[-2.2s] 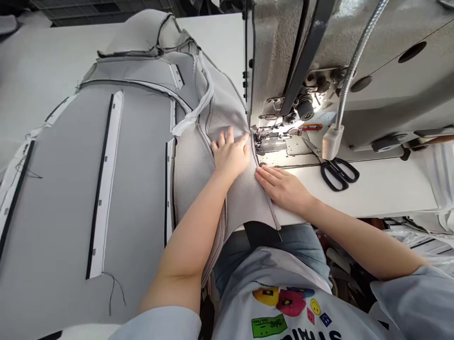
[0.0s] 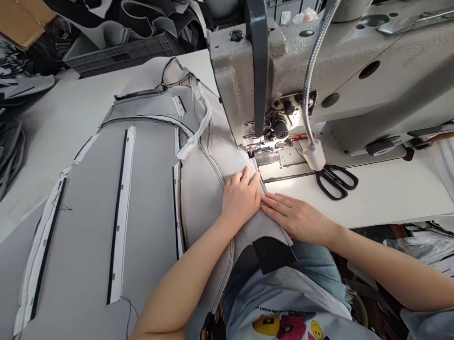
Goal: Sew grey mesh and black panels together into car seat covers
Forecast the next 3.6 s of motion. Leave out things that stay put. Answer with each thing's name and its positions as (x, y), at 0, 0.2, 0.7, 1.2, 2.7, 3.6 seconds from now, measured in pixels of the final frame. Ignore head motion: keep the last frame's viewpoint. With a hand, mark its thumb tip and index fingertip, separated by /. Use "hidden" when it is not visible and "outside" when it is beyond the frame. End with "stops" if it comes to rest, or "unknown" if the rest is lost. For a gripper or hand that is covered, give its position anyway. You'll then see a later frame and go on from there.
grey mesh car seat cover: (150, 193) (151, 189) (151, 178) (154, 162) (136, 150) (134, 159)
left hand: (257, 186)/(258, 173) (255, 179)/(257, 167) (254, 172)/(256, 162) (249, 173)/(252, 168) (231, 128)/(232, 118) (224, 127)/(229, 122)
right hand: (278, 217)/(260, 206) (279, 209)/(258, 200) (279, 207)/(258, 191) (269, 198)/(252, 189) (264, 182)/(244, 171) (262, 181)/(243, 171)

